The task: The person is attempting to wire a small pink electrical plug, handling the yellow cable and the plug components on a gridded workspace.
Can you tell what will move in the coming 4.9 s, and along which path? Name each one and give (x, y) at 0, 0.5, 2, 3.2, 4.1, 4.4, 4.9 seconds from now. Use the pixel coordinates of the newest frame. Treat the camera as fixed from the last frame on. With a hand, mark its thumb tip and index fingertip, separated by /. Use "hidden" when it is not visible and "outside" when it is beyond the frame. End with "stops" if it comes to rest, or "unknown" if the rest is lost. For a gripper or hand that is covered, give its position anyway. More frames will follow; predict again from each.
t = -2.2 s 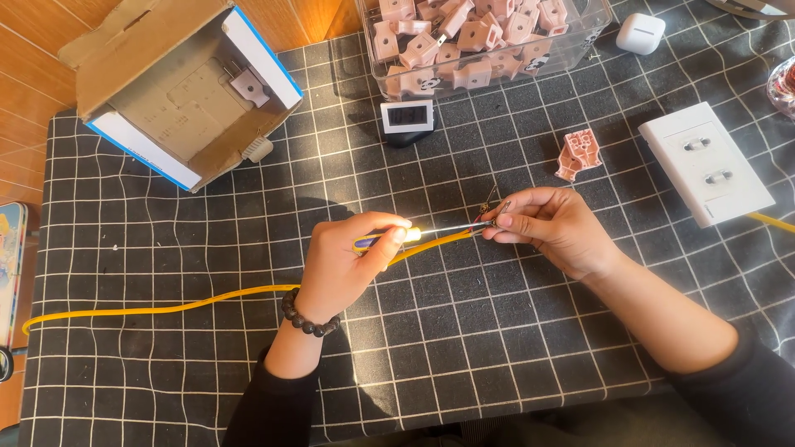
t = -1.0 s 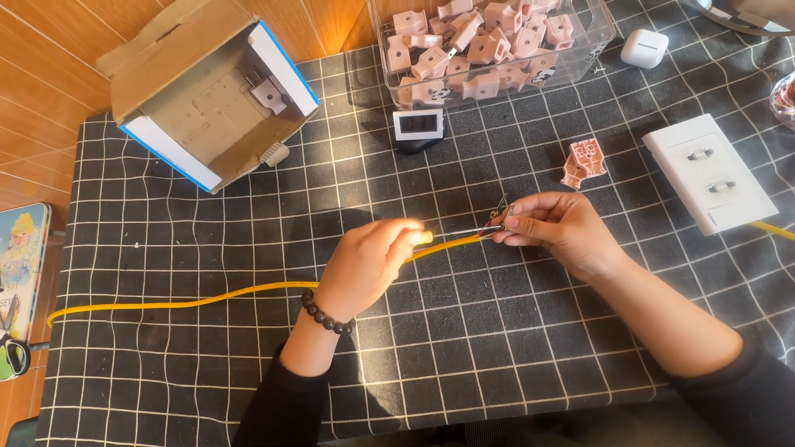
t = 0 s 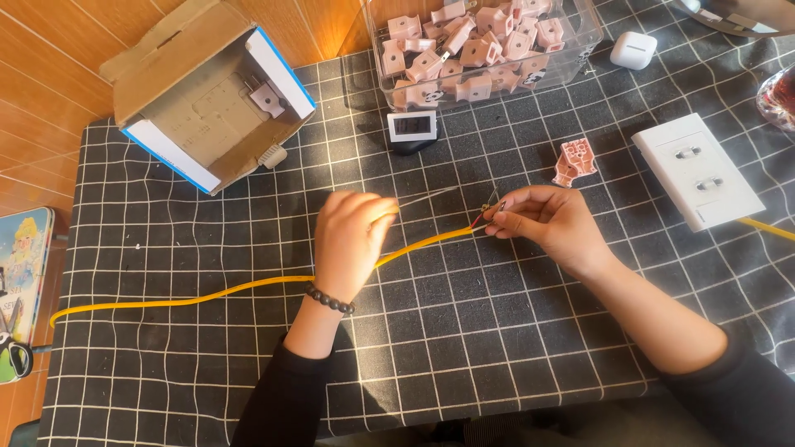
yellow cable with metal prongs: (266, 282) (269, 291) (273, 309) (273, 314) (278, 313) (278, 337) (277, 352)
pink plug shell half: (578, 156) (578, 156) (526, 191) (499, 216) (497, 225) (478, 250) (474, 266)
left hand: (392, 213)/(394, 204) (441, 243)/(439, 246) (456, 255)/(466, 247) (453, 260)/(458, 216) (471, 264)/(460, 215) (466, 250)/(464, 221) (466, 257)/(470, 242)
right hand: (495, 219)/(494, 213) (500, 216)/(499, 208) (516, 196)/(504, 186) (487, 221)/(470, 202) (494, 216)/(468, 218) (469, 245)/(450, 248) (455, 260)/(444, 277)

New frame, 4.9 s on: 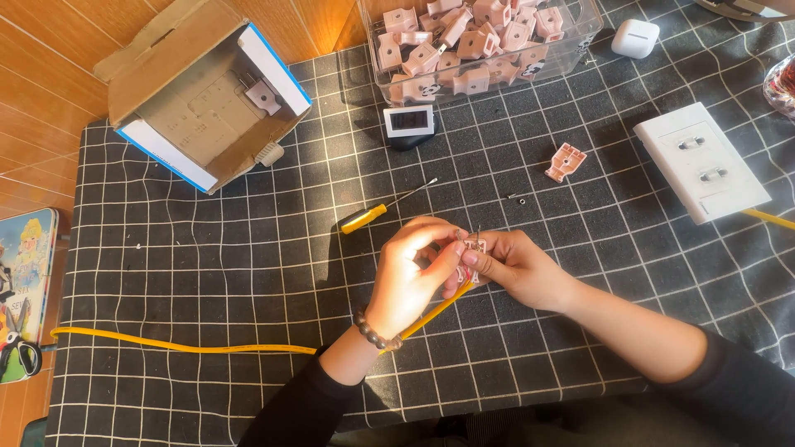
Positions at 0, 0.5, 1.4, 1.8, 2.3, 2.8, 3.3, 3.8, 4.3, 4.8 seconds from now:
yellow cable with metal prongs: (276, 348) (276, 350) (277, 350) (273, 306) (275, 307) (279, 319) (273, 328) (273, 335) (274, 349) (275, 346)
pink plug shell half: (472, 260) (470, 260) (469, 264) (488, 221) (495, 218) (487, 227) (479, 235) (476, 242) (475, 256) (474, 250)
pink plug shell half: (565, 161) (565, 161) (565, 161) (565, 161) (565, 161) (481, 208) (412, 246) (424, 232) (463, 256) (466, 249)
left hand: (463, 250)/(467, 235) (460, 240)/(460, 234) (460, 241)/(458, 231) (465, 253)/(457, 223) (469, 247)/(464, 217) (598, 157)/(592, 165) (414, 237)/(421, 230) (438, 255)/(431, 213) (472, 283)/(464, 253) (475, 276)/(469, 253)
right hand: (453, 253)/(442, 271) (459, 249)/(445, 271) (454, 260)/(444, 274) (482, 208)/(460, 219) (481, 209)/(464, 225) (489, 225)/(479, 215) (469, 225)/(452, 236) (469, 234)/(449, 246) (459, 258)/(456, 273) (465, 268)/(447, 256)

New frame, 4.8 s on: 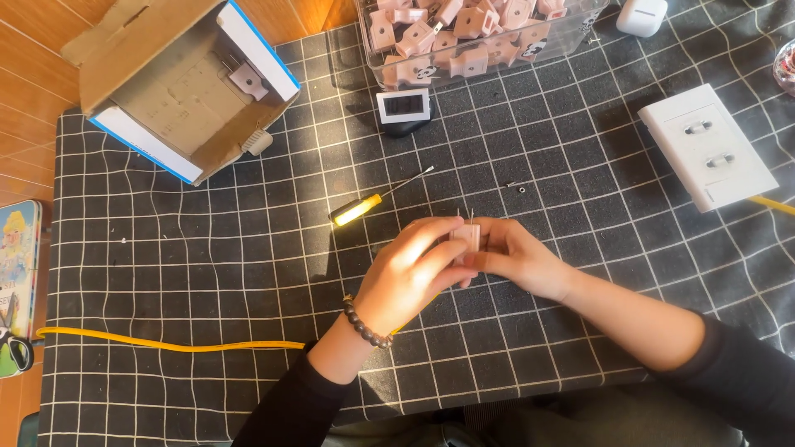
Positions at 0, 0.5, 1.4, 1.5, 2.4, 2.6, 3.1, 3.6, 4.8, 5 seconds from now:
yellow cable with metal prongs: (268, 344) (266, 330) (267, 326) (266, 326) (258, 316) (259, 320) stops
pink plug shell half: (472, 242) (491, 262) (488, 243) (487, 239) (474, 216) (472, 221) (465, 228) (445, 211) (460, 221) (468, 228)
pink plug shell half: (463, 241) (487, 261) (485, 241) (484, 238) (469, 215) (467, 220) (462, 227) (436, 210) (454, 221) (466, 228)
left hand: (473, 269)/(467, 245) (469, 185)/(477, 172) (447, 228)/(445, 224) (447, 225)/(445, 222) (464, 234)/(464, 223) (466, 237)/(469, 229) (466, 236)/(453, 204) (440, 208)/(432, 191) (461, 229)/(448, 203) (474, 236)/(458, 207)
right hand: (462, 260)/(443, 247) (465, 284)/(456, 273) (466, 262)/(456, 235) (462, 256)/(458, 226) (457, 237)/(453, 205) (458, 244)/(453, 205) (459, 255)/(462, 187) (470, 227)/(465, 217) (461, 246)/(450, 224) (456, 254)/(463, 234)

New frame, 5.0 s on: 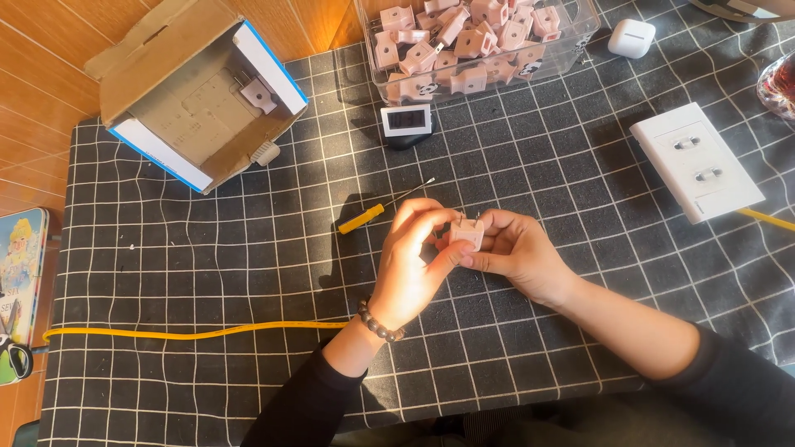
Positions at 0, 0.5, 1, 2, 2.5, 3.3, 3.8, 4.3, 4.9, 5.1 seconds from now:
yellow-handled screwdriver: (381, 207) (380, 210) (415, 200) (437, 218) (437, 221) (441, 221) (435, 220) (444, 226) (436, 224) (444, 223)
yellow cable with metal prongs: (266, 327) (268, 305) (275, 294) stops
pink plug shell half: (468, 236) (493, 207) (513, 178) (511, 180) (507, 181) (505, 183) stops
pink plug shell half: (466, 236) (492, 207) (509, 178) (503, 183) (499, 184) (496, 186) stops
left hand: (473, 243)/(458, 215) (361, 231)/(363, 213) (405, 210)/(407, 189) (435, 233)/(442, 212) (434, 231)/(422, 193) (442, 240)/(446, 230) (428, 226)/(422, 200) (448, 242)/(450, 238) (432, 231)/(432, 211) (443, 238)/(454, 227)
right hand: (457, 262)/(463, 242) (479, 229)/(483, 214) (496, 193)/(504, 184) (493, 200)/(511, 187) (490, 202)/(508, 190) (488, 205)/(505, 190) (487, 204)/(506, 193) (485, 207)/(503, 197) stops

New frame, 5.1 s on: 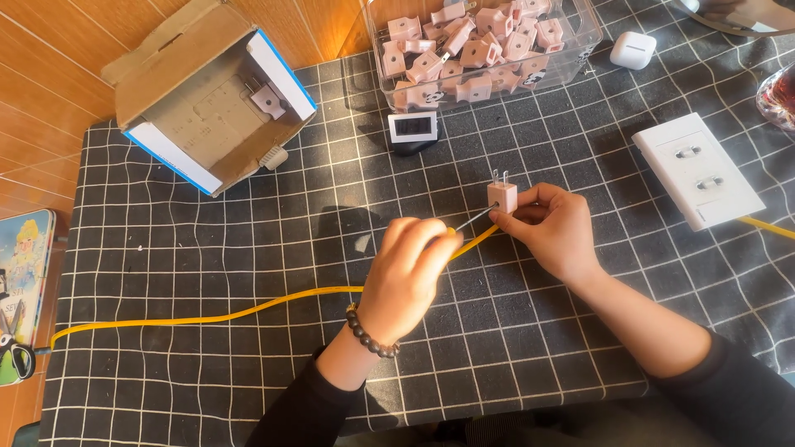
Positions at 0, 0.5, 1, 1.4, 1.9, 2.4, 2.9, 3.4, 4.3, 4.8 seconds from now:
yellow-handled screwdriver: (451, 231) (448, 233) (443, 232) (436, 219) (408, 217) (452, 233) (458, 246) (451, 232) (455, 235) (387, 212)
yellow cable with metal prongs: (280, 299) (282, 297) (282, 301) (284, 305) (280, 301) (284, 286) (284, 287) (281, 283) (281, 290) (279, 297)
pink plug shell half: (507, 196) (516, 195) (517, 195) (515, 187) (516, 194) (533, 179) (533, 185) (520, 197) stops
pink plug shell half: (498, 199) (507, 198) (508, 197) (507, 187) (513, 194) (530, 179) (529, 188) (512, 201) stops
left hand: (450, 246)/(461, 235) (452, 242)/(441, 206) (433, 235)/(435, 220) (429, 227)/(438, 217) (407, 228)/(405, 210) (447, 249)/(453, 225) (442, 248)/(471, 266) (443, 246)/(458, 229) (450, 247)/(461, 238) (375, 221)/(382, 210)
right hand: (490, 217)/(508, 209) (496, 209)/(517, 207) (503, 209)/(522, 204) (497, 204)/(507, 187) (497, 211)/(501, 186) (515, 192)/(522, 181) (510, 205)/(526, 194) (504, 215)/(525, 203) (502, 215)/(523, 206) (497, 216)/(513, 183)

